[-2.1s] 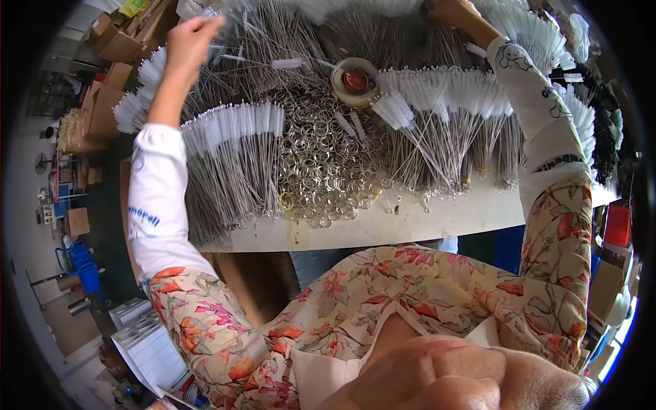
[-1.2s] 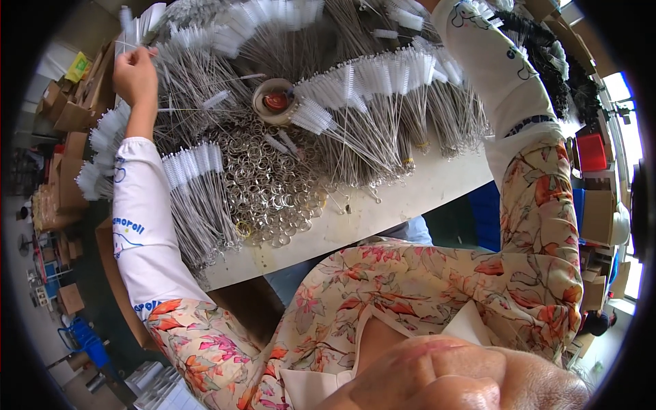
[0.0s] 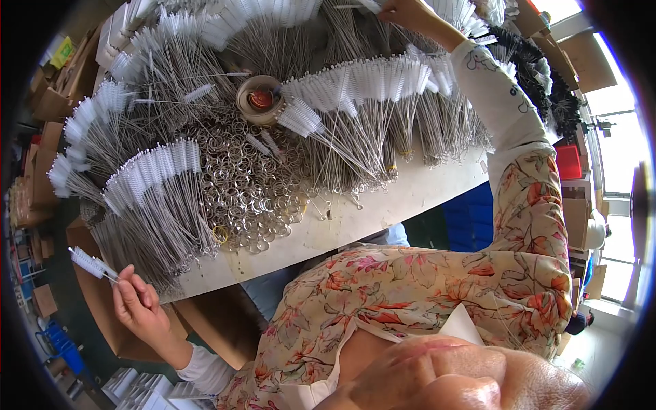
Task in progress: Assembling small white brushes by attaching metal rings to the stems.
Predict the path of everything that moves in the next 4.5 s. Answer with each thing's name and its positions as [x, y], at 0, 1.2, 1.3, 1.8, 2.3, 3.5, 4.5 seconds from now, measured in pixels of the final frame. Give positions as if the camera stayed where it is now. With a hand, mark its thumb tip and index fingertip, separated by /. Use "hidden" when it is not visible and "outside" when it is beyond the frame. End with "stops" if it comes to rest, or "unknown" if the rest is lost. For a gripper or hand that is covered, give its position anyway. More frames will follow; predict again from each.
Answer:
bunch of white wire-stem brushes: [105, 272] [128, 300] [130, 298] [118, 252] [292, 262] [425, 198] [367, 271]
metal split ring: hidden hidden hidden hidden hidden [296, 213] [332, 270]
left hand: [121, 281]/[130, 266] [143, 306]/[145, 287] [144, 304]/[148, 287] [152, 256]/[163, 234] [293, 208]/[282, 203] [297, 217]/[292, 211] [333, 271]/[329, 265]
right hand: [385, 16]/[386, 16] [274, 14]/[286, 6] [278, 13]/[291, 6] outside [327, 176]/[304, 175] [373, 216]/[374, 213] [336, 269]/[337, 277]

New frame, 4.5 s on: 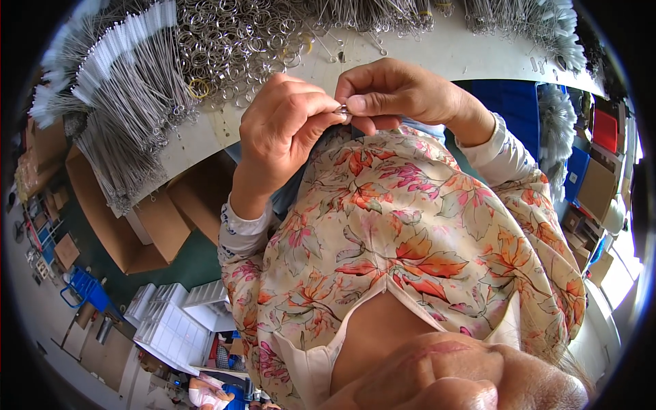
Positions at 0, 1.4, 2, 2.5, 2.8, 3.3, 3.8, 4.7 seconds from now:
bunch of white wire-stem brushes: [395, 115] [360, 90] [366, 91] [378, 80] [393, 70] [340, 95] [351, 97] [336, 98]
metal split ring: [341, 109] [289, 70] [292, 85] [288, 91] [291, 96] [286, 89] [288, 83] [284, 91]
left hand: [344, 112]/[336, 98] [274, 65]/[264, 50] [277, 79]/[280, 67] [281, 89]/[283, 71] [291, 106]/[282, 74] [284, 90]/[264, 66] [284, 90]/[273, 63] [281, 90]/[273, 62]
right hand: [347, 106]/[349, 123] [302, 91]/[296, 84] [313, 116]/[308, 103] [315, 124]/[309, 113] [321, 123]/[314, 113] [312, 78]/[298, 89] [308, 66]/[298, 84] [302, 93]/[298, 92]

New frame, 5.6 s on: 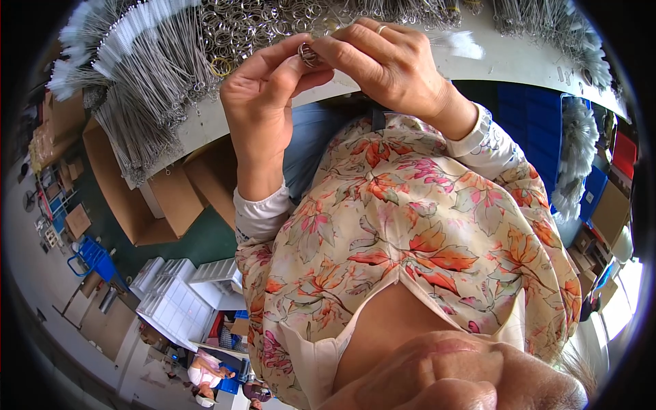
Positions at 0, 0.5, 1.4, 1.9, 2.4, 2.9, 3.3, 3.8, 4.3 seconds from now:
bunch of white wire-stem brushes: [410, 47] [414, 56] [404, 55] [384, 51] stops
metal split ring: [306, 53] [313, 52] [322, 61] hidden hidden hidden hidden hidden hidden
left hand: [293, 57]/[303, 37] [297, 55]/[308, 38] [265, 40]/[253, 22] [194, 18]/[185, 24] [194, 24]/[189, 29] [138, 43]/[139, 46] [139, 118]/[137, 123] [128, 117]/[127, 119] [111, 118]/[113, 116]
right hand: [339, 63]/[324, 48] [339, 53]/[329, 41] [341, 67]/[332, 59] outside outside outside [550, 1]/outside unknown

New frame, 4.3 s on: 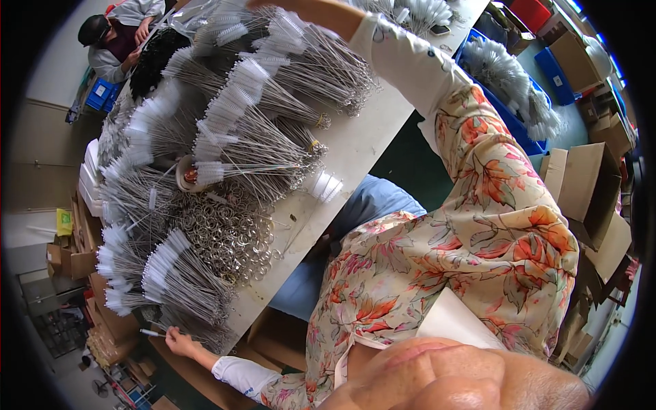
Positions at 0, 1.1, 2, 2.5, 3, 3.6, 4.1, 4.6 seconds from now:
bunch of white wire-stem brushes: [311, 208] [311, 208] hidden hidden [312, 208] [309, 234] [315, 247] [288, 255]
metal split ring: hidden hidden hidden hidden [276, 248] [273, 274] [270, 269] [254, 266]
second bunch of white wire-stem brushes: hidden [228, 160] [276, 246] [315, 256] [390, 128] [316, 255] [312, 258] [277, 268]
left hand: [172, 326]/[173, 325] [248, 201]/[238, 186] [263, 284]/[197, 255] [295, 264]/[287, 257] [278, 251]/[274, 254] [269, 276]/[269, 269] [269, 272]/[260, 259] [256, 269]/[238, 261]
right hand: [252, 1]/outside [235, 186]/[219, 182] [264, 254]/[266, 254] [291, 255]/[300, 262] [357, 139]/[352, 139] [297, 261]/[292, 257] [295, 259]/[298, 257] [256, 265]/[258, 265]

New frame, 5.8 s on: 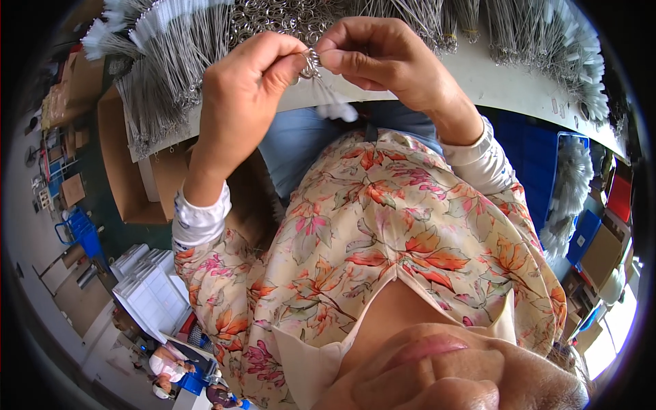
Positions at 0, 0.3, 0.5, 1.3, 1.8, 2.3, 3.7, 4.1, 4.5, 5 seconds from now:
bunch of white wire-stem brushes: [326, 90] [331, 87] [308, 83] [193, 163] [266, 174] hidden hidden hidden hidden hidden
metal split ring: [311, 61] [301, 48] [290, 44] [178, 154] hidden hidden hidden hidden hidden hidden
second bunch of white wire-stem brushes: [326, 90] [331, 87] [308, 83] [193, 163] [266, 174] hidden hidden hidden hidden hidden
left hand: [299, 52]/[300, 37] [280, 52]/[297, 44] [276, 44]/[287, 38] [167, 146]/[178, 139] [280, 150]/[279, 148] [199, 179]/[199, 174] outside unknown
right hand: [330, 60]/[323, 59] [307, 53]/[308, 57] [301, 48]/[300, 53] [299, 96]/[297, 92] [340, 103]/[340, 101] [318, 116]/[317, 114] outside outside unknown

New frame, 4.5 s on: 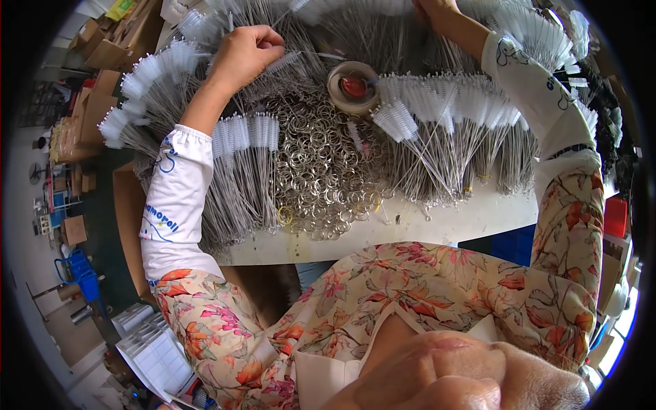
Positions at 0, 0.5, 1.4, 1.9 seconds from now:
third bunch of white wire-stem brushes: [232, 31] [205, 40] [174, 51] [156, 75]
left hand: [279, 53]/[277, 47] [261, 47]/[260, 41] [216, 89]/[212, 45] [266, 113]/[296, 86]

